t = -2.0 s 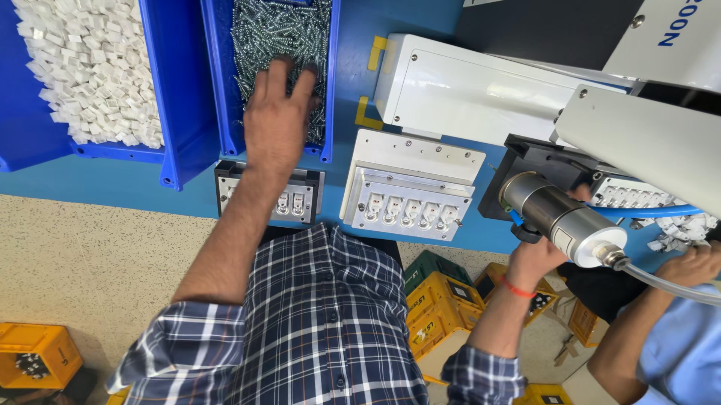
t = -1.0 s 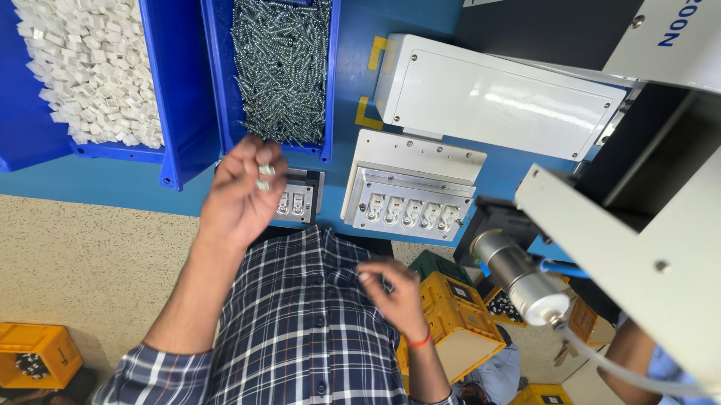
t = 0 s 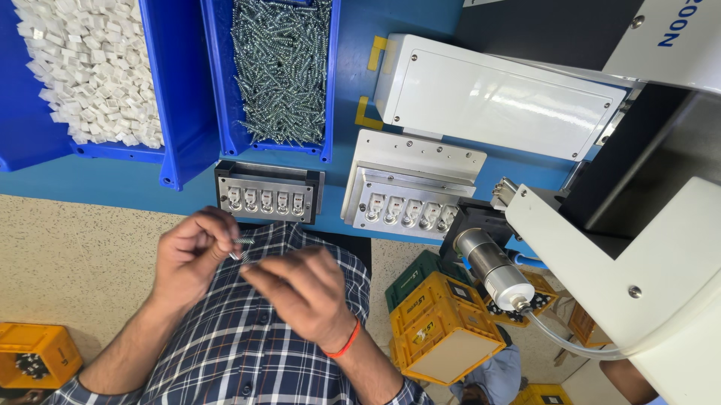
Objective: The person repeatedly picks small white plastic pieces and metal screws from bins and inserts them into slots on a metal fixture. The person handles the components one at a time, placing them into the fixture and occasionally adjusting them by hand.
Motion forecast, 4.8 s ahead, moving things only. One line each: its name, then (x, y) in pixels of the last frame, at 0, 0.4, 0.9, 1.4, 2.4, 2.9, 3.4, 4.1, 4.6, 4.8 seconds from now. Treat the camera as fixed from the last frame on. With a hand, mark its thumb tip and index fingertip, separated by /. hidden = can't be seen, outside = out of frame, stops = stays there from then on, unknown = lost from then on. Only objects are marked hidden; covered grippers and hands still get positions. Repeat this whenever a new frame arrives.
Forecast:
bunch of metal screws: (240, 247) (212, 235) (207, 235) (196, 235) (193, 235) (193, 234) (195, 235) (204, 238) (226, 245) (230, 246)
left hand: (233, 240)/(228, 241) (201, 230)/(196, 227) (198, 232)/(193, 229) (185, 233)/(181, 230) (182, 234)/(178, 231) (182, 233)/(177, 230) (184, 232)/(180, 230) (195, 235)/(190, 232) (218, 243)/(214, 239) (221, 246)/(218, 242)
right hand: (250, 282)/(251, 270) (294, 221)/(293, 211) (285, 213)/(285, 204) (282, 207)/(290, 203) (283, 207)/(288, 203) (280, 207)/(290, 204) (300, 217)/(305, 211) (282, 225)/(289, 210) (221, 271)/(230, 255) (229, 267)/(235, 258)

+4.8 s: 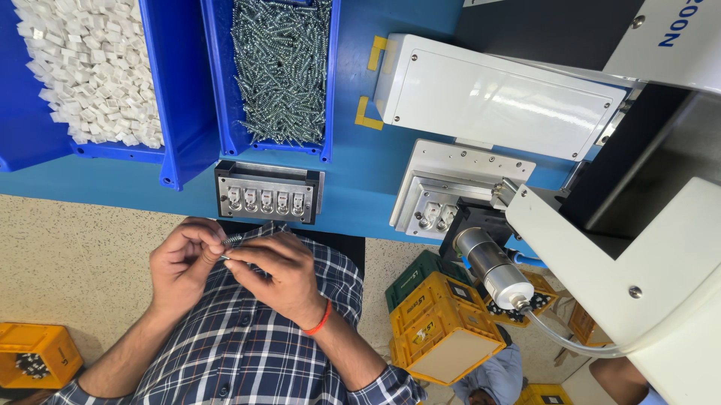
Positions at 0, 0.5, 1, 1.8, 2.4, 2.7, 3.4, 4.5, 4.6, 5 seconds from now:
bunch of metal screws: (229, 246) (196, 230) (202, 239) (220, 246) (231, 247) (224, 236) (236, 234) (224, 230) (225, 236) (230, 237)
left hand: (220, 246)/(217, 242) (186, 234)/(181, 227) (192, 246)/(184, 241) (216, 254)/(221, 240) (230, 251)/(237, 243) (217, 234)/(222, 229) (228, 240)/(230, 238) (224, 241)/(229, 230) stops
right hand: (228, 267)/(234, 258) (282, 217)/(284, 210) (232, 246)/(239, 221) (233, 259)/(226, 248) (239, 255)/(235, 244) (231, 249)/(236, 240) (244, 236)/(251, 237) (239, 244)/(229, 228) (237, 254)/(225, 241) (241, 249)/(236, 238)

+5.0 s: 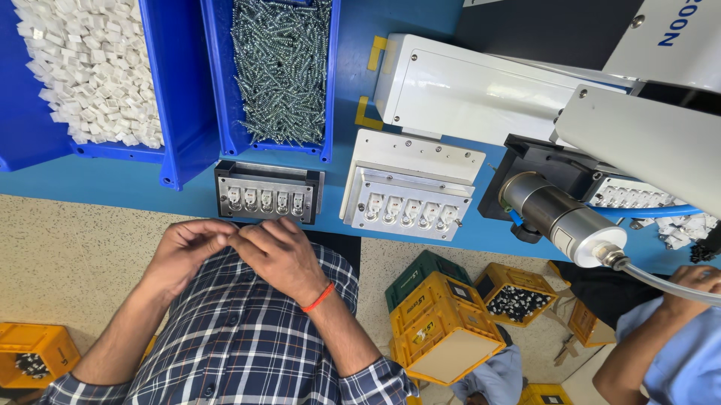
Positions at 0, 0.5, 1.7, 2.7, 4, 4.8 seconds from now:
bunch of metal screws: (231, 237) (208, 222) hidden hidden hidden hidden
handful of small white plastic pieces: hidden hidden hidden hidden (189, 271) (202, 234)
left hand: (225, 238)/(230, 230) (202, 226)/(198, 216) (128, 190)/(120, 191) (149, 86)/(143, 88) (177, 255)/(211, 226) (194, 218)/(209, 225)
right hand: (241, 249)/(236, 238) (252, 211)/(250, 202) (236, 211)/(236, 205) (237, 236)/(249, 228) (187, 280)/(193, 256) (297, 215)/(297, 207)

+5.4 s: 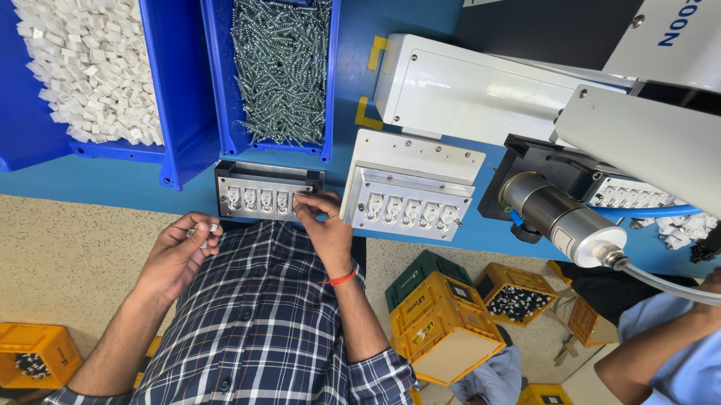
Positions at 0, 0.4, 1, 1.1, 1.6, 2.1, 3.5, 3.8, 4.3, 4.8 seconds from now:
handful of small white plastic pieces: (205, 233) (229, 234) (234, 229) (231, 229) (222, 232) (223, 234) (209, 234) (211, 230) (194, 236) (189, 226)
left hand: (203, 224)/(215, 225) (221, 222)/(235, 231) (237, 227)/(254, 219) (234, 226)/(253, 221) (215, 221)/(234, 229) (232, 230)/(242, 219) (202, 221)/(231, 202) (203, 217)/(230, 211) (191, 216)/(207, 221) (186, 218)/(210, 212)
right hand: (297, 206)/(297, 197) (279, 220)/(285, 204) (283, 210)/(281, 203) (280, 208)/(280, 201) (283, 199)/(280, 193) (239, 241)/(236, 234) (213, 239)/(216, 226) (230, 224)/(228, 217) (248, 205)/(244, 198) (248, 197)/(246, 189)

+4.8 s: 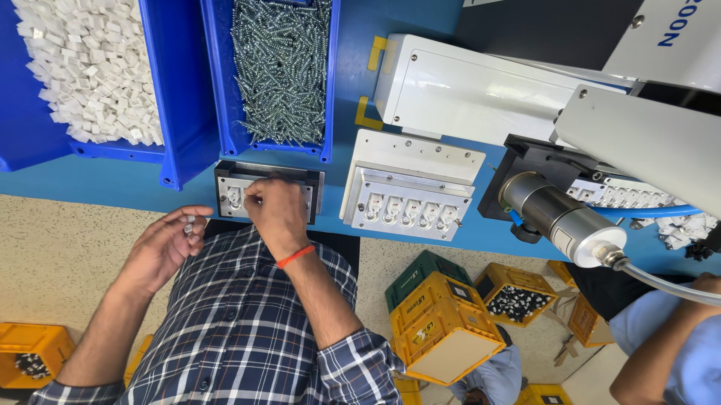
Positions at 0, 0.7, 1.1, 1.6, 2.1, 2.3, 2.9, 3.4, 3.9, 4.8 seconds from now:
five-slot metal fixture plate: (266, 200) (266, 200) (266, 200) (266, 200) (266, 200) (266, 200) (266, 200) (266, 200) (266, 200) (292, 241)
bunch of white plastic switch housings: (234, 199) (234, 199) (234, 199) (234, 199) (227, 199) (199, 203) (223, 211) (201, 219) (28, 184) hidden
left hand: (187, 218)/(210, 211) (180, 225)/(204, 197) (91, 153)/(66, 123) (180, 209)/(178, 201) (228, 212)/(220, 193) (227, 228)/(222, 199) (206, 210)/(227, 201) (171, 190)/(215, 182) (164, 191)/(179, 168) (124, 216)/(93, 210)
right hand: (248, 197)/(247, 189) (200, 228)/(200, 219) (234, 203)/(229, 195) (233, 194)/(228, 190) (247, 209)/(250, 198) (269, 223)/(272, 198) (296, 212)/(293, 195) (213, 227)/(211, 202) (97, 227)/(71, 202) (305, 240)/(300, 221)

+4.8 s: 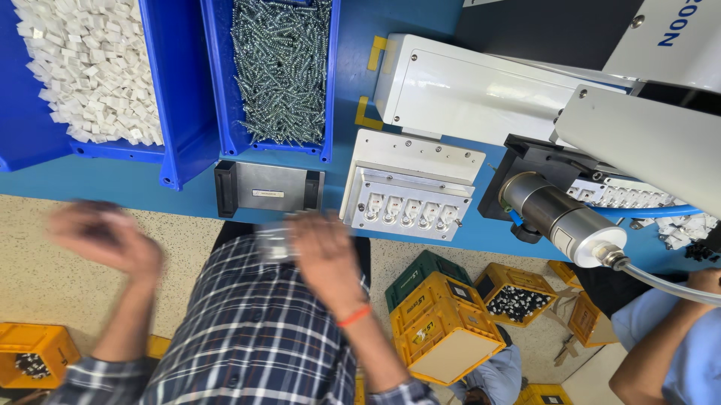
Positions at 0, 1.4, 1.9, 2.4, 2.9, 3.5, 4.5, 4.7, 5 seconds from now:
five-slot metal fixture plate: (410, 211) (271, 210) (269, 203) stops
five-slot metal fixture plate: (588, 194) (529, 256) (418, 224) (412, 212) stops
bunch of metal screws: hidden hidden hidden hidden hidden hidden (273, 231) (265, 246) (250, 257)
left hand: (122, 217)/(90, 212) (266, 235)/(277, 188) (265, 227)/(275, 182) (269, 217)/(277, 177) (314, 254)/(314, 232) (309, 102)/(307, 73) (265, 232)/(271, 227) (254, 249)/(256, 242) (243, 257)/(244, 250)
right hand: (304, 240)/(299, 221) (515, 263)/(555, 235) (411, 245)/(425, 194) (392, 242)/(414, 181) (553, 155)/(589, 137) (514, 221)/(531, 211) (295, 256)/(311, 235) (275, 254)/(286, 240) (265, 263)/(271, 252)

